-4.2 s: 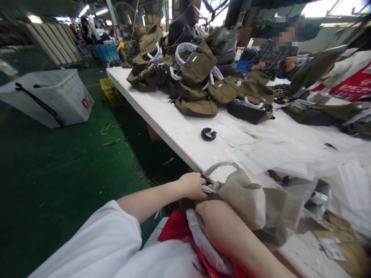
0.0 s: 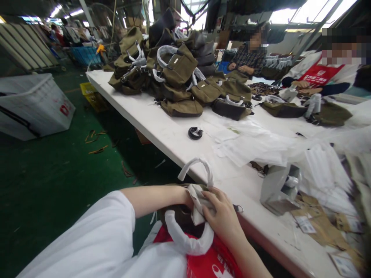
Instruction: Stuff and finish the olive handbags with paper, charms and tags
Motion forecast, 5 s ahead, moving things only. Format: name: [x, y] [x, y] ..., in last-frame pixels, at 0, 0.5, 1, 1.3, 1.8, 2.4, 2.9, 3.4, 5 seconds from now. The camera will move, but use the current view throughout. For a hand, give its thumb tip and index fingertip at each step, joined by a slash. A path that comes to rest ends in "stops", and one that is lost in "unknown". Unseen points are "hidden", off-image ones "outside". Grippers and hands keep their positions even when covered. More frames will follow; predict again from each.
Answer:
olive handbag with white-wrapped handles: [191, 215] [189, 208] [190, 207] [188, 206] [190, 206] [194, 207] [192, 206] [194, 208] [199, 208]
sheet of grey stuffing paper: [198, 202] [188, 203] [197, 195] [199, 194] [191, 196] [193, 202] [190, 195] [197, 202] hidden
right hand: [205, 205]/[202, 193] [197, 213]/[189, 205] [207, 194]/[204, 193] [222, 207]/[227, 204] [219, 202]/[224, 222] [204, 202]/[203, 195] [199, 198]/[200, 203] [230, 201]/[234, 214] [230, 213]/[226, 230]

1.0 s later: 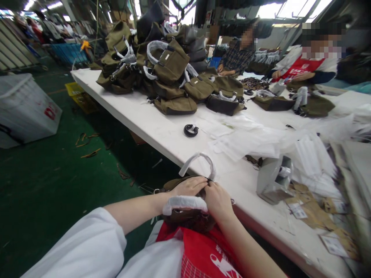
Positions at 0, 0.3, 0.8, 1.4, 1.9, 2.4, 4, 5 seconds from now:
olive handbag with white-wrapped handles: [190, 205] [188, 204] [191, 204] [194, 206] [189, 204] [195, 206] [203, 208] [214, 211]
sheet of grey stuffing paper: [196, 193] [199, 191] [191, 194] [193, 200] [190, 193] [196, 200] hidden hidden
left hand: [204, 202]/[208, 186] [199, 206]/[209, 202] [202, 219]/[210, 213] [190, 195]/[193, 197] [171, 201]/[173, 200] unknown
right hand: [206, 191]/[203, 190] [222, 202]/[227, 199] [218, 198]/[224, 217] [204, 199]/[202, 192] [198, 196]/[199, 200] [228, 196]/[234, 209] [230, 208]/[226, 225] [252, 232]/[246, 243]

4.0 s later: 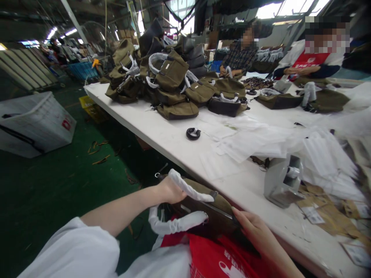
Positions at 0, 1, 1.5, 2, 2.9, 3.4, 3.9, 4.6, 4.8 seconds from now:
olive handbag with white-wrapped handles: [202, 208] [210, 211] [227, 175] [227, 174] [224, 166] [237, 171] stops
leopard-print bag charm: hidden hidden [250, 188] [246, 187] [240, 192] [245, 193] stops
left hand: [188, 191]/[181, 195] [177, 186]/[181, 177] [202, 149]/[199, 148] [205, 156]/[201, 141] [200, 156]/[193, 148] [221, 203]/[215, 199] [228, 214]/[223, 214] [267, 241]/[264, 238] [262, 233]/[262, 237]
right hand: [232, 210]/[230, 228] [253, 234]/[249, 246] [276, 174]/[267, 167] [255, 180]/[263, 165] [285, 209]/[280, 205] [356, 264]/[350, 259] outside [277, 273]/outside [264, 257]/[255, 246]

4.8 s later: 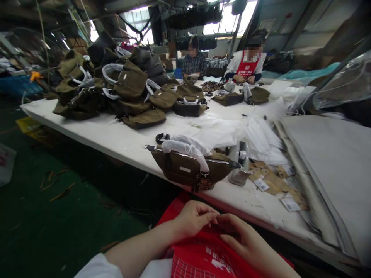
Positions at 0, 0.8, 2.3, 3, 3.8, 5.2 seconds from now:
leopard-print bag charm: [203, 182] [201, 182] [203, 189] [202, 190] [200, 186] [201, 186]
left hand: [218, 214]/[220, 218] [204, 178]/[203, 178] [200, 180]/[201, 177] [198, 177]/[197, 186] [194, 179]/[194, 177] [196, 183]/[202, 178]
right hand: [223, 235]/[217, 228] [207, 183]/[205, 188] [210, 188]/[207, 185] [206, 181]/[207, 190] [204, 185]/[204, 192] [202, 190]/[203, 197]

